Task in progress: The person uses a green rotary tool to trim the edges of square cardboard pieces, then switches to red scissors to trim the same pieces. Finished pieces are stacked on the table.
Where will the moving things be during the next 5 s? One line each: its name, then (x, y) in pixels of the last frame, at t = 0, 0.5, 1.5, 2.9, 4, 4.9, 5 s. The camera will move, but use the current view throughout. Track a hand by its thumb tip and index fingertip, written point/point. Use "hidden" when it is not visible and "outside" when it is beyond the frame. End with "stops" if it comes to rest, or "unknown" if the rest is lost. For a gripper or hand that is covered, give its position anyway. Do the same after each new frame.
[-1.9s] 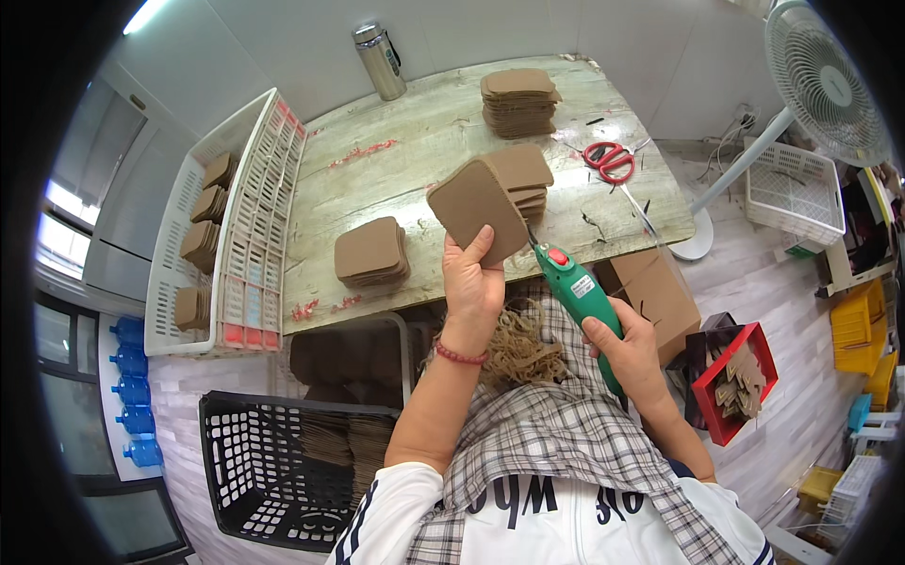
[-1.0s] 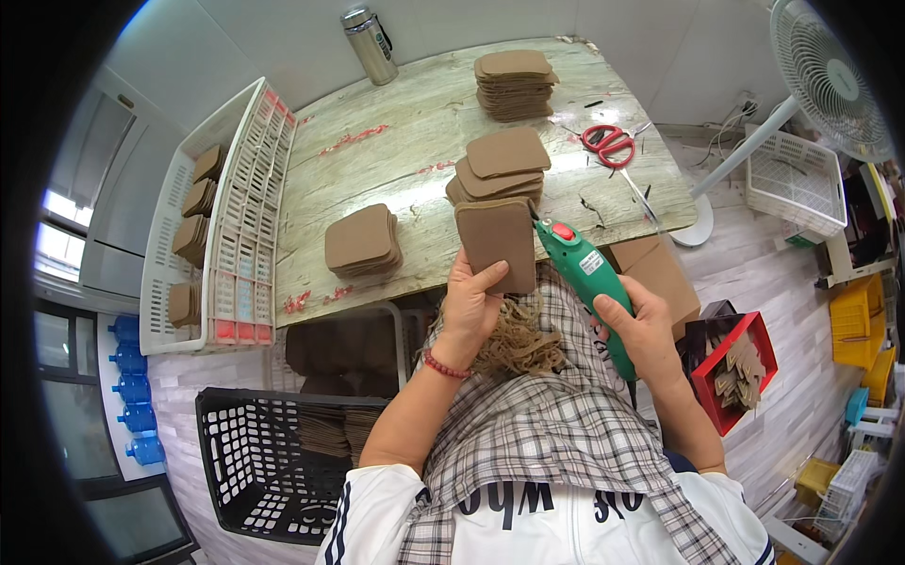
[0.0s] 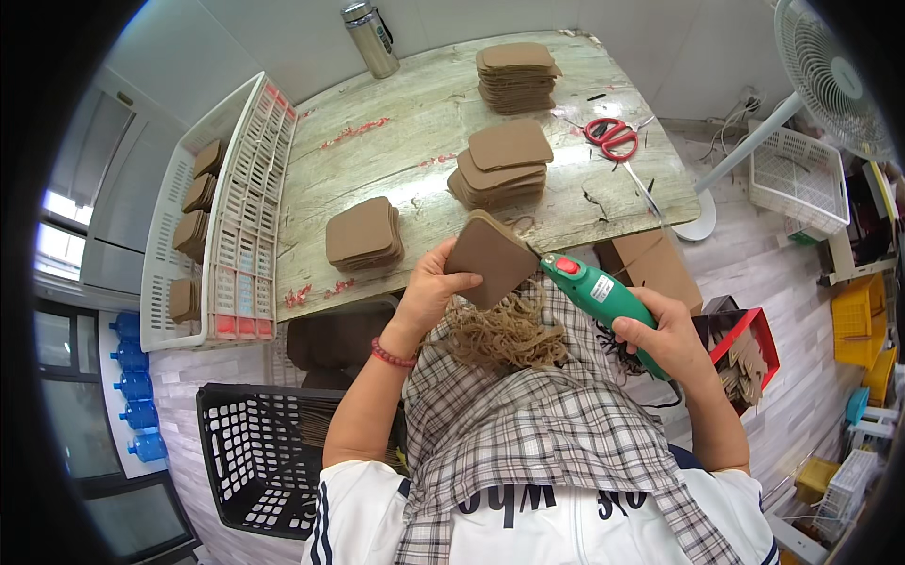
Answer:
green rotary trimming tool: (600, 297) (584, 295) (556, 310) (596, 272) (594, 264) (572, 281) (571, 280)
brown square piece with stitched border: (491, 260) (500, 293) (479, 314) (468, 156) (492, 187) (441, 195) (443, 196)
left hand: (480, 277)/(484, 246) (484, 304)/(492, 277) (477, 302)/(475, 286) (468, 163)/(454, 153) (497, 204)/(486, 185) (453, 211)/(434, 191) (455, 212)/(440, 192)
right hand: (616, 324)/(613, 304) (593, 317)/(588, 305) (570, 331)/(565, 320) (600, 299)/(598, 287) (596, 288)/(594, 276) (576, 303)/(574, 291) (576, 302)/(574, 292)

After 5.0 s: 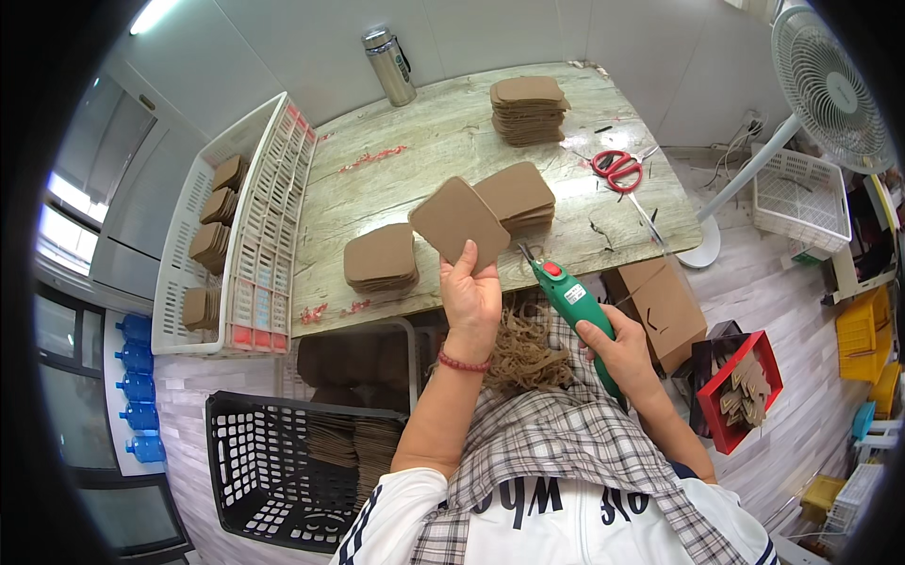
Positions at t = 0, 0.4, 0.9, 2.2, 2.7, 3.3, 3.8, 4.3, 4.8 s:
green rotary trimming tool: (577, 307) (577, 312) (556, 325) (550, 320) stops
brown square piece with stitched border: (458, 225) (445, 224) (376, 235) (361, 246) (357, 249) (357, 253) (370, 256) (380, 258) (378, 257)
left hand: (469, 241)/(455, 221) (457, 240)/(437, 223) (392, 248)/(370, 235) (330, 287)/(349, 245) (324, 292)/(344, 247) (324, 293)/(348, 246) (337, 288)/(356, 247) (346, 283)/(366, 247) (385, 267)/(370, 251)
right hand: (581, 327)/(579, 317) (581, 332)/(582, 322) (562, 342)/(577, 319) (559, 337)/(574, 314) stops

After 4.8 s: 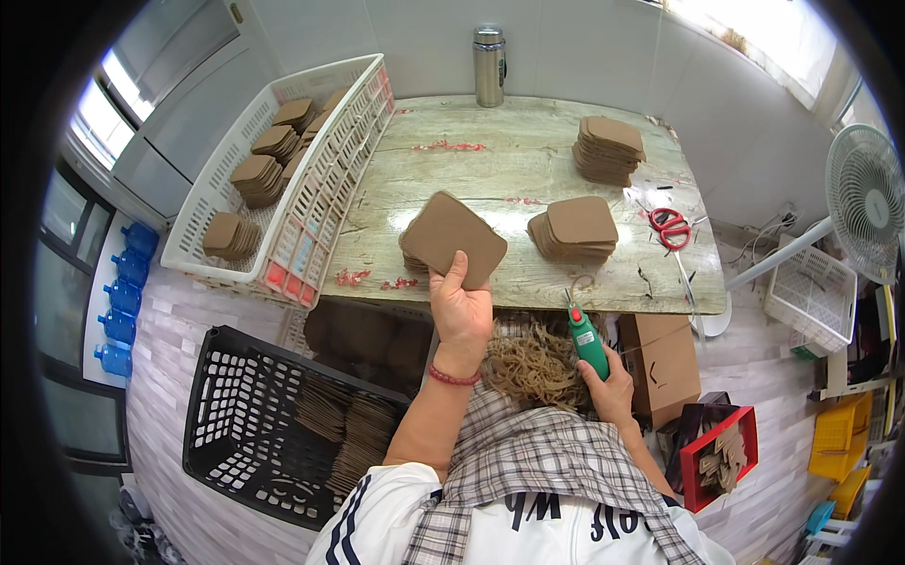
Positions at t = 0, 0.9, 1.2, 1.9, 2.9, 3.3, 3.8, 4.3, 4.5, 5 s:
green rotary trimming tool: (590, 346) (649, 269) (643, 259) (653, 260) stops
brown square piece with stitched border: (452, 240) (491, 243) (512, 259) (517, 264) (504, 261) (502, 260) (506, 261) (520, 269) (524, 274) (528, 281)
brown square cardboard piece: (581, 220) (581, 220) (581, 220) (581, 220) (581, 220) (581, 220) (581, 220) (581, 220) (580, 217) (602, 208)
clump of tan trimming scraps: (533, 367) (533, 367) (533, 367) (533, 367) (523, 366) (532, 362) (544, 363) (561, 361) stops
left hand: (459, 252)/(444, 232) (495, 264)/(485, 233) (506, 276)/(510, 246) (511, 280)/(518, 253) (506, 280)/(500, 253) (507, 280)/(498, 252) (481, 263)/(498, 249) (507, 270)/(509, 250) (512, 275)/(519, 254) (508, 268)/(524, 258)
right hand: (583, 365)/(599, 347) (627, 277)/(652, 252) (619, 261)/(645, 231) (566, 409)/(592, 345) (530, 408)/(532, 337) (538, 401)/(549, 334) (557, 363)/(565, 331) (612, 231)/(635, 223) (588, 228)/(616, 221) (640, 196)/(634, 197)

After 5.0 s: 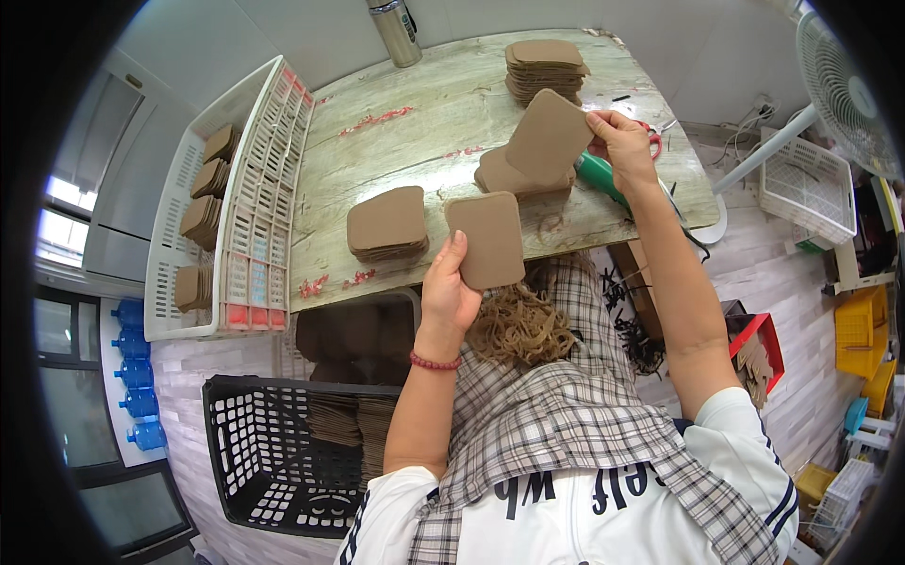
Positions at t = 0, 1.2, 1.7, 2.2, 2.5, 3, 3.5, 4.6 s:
brown square piece with stitched border: (485, 240) (487, 245) (478, 230) (524, 277) (522, 304) (516, 317) (513, 303) (500, 294)
brown square cardboard piece: (549, 137) (487, 245) (470, 236) (522, 286) (518, 312) (514, 325) (513, 311) (499, 295)
left hand: (457, 233)/(476, 216) (462, 237)/(480, 223) (439, 246)/(466, 215) (476, 293)/(483, 239) (501, 315)/(506, 246) (499, 319)/(510, 286) (485, 305)/(489, 275) (455, 285)/(490, 273)
right hand: (589, 114)/(584, 116) (509, 186)/(509, 177) (501, 274)/(506, 252) (553, 291)/(554, 281) (556, 315)/(553, 299) (544, 323)/(538, 303) (555, 292)/(545, 276) (536, 305)/(527, 291)

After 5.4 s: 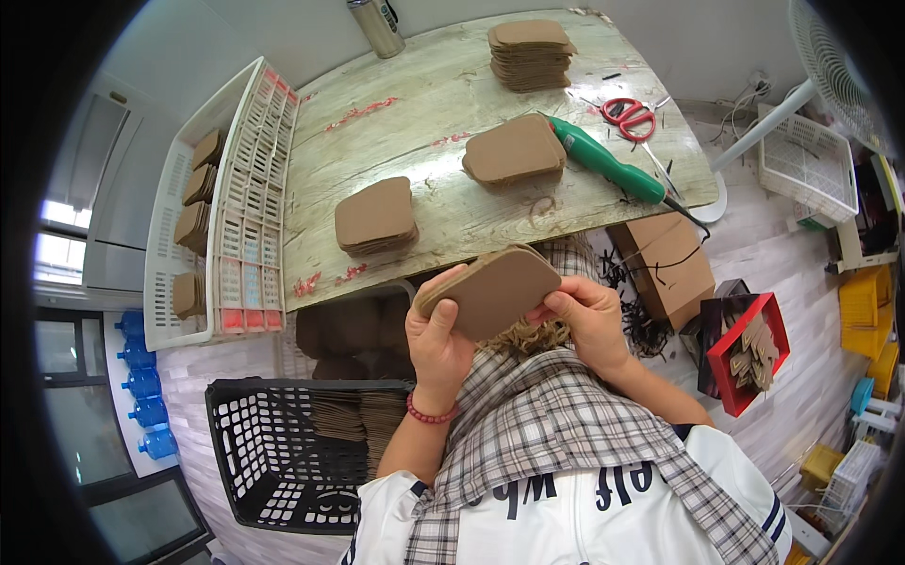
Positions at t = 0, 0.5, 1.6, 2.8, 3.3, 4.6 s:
brown square piece with stitched border: (491, 288) (503, 307) (522, 296) (492, 294) (476, 249) (467, 247)
brown square cardboard piece: (493, 295) (505, 311) (520, 300) (488, 302) (470, 254) (462, 253)
left hand: (443, 306)/(456, 268) (485, 326)/(491, 292) (527, 349)/(540, 334) (474, 276)/(480, 246) (478, 262)/(471, 240) (438, 258)/(457, 234)
right hand: (550, 296)/(538, 291) (555, 305)/(550, 255) (563, 300)/(558, 286) (517, 300)/(518, 288) (503, 263)/(507, 252) (526, 256)/(506, 260)

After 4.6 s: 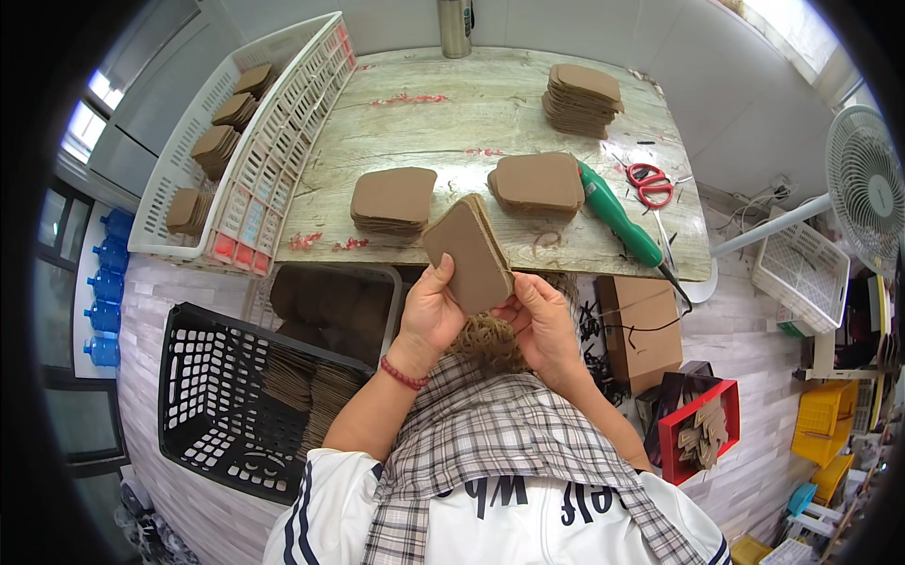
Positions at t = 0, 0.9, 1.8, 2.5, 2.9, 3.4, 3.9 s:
brown square piece with stitched border: (472, 253) (544, 247) (562, 248) (510, 250) (481, 264) (485, 254) (503, 246)
brown square cardboard piece: (465, 257) (460, 256) (478, 212) (483, 206) stops
left hand: (442, 254)/(466, 239) (426, 250)/(436, 227) (471, 206)/(465, 169) (487, 245)/(501, 227) (462, 259)/(475, 238) (481, 255)/(487, 234) (510, 250)/(503, 228)
right hand: (524, 277)/(504, 276) (597, 269)/(579, 268) (622, 267)/(597, 264) (575, 286)/(554, 277) (551, 301)/(544, 285) (644, 220)/(637, 213) (647, 178)/(664, 182)

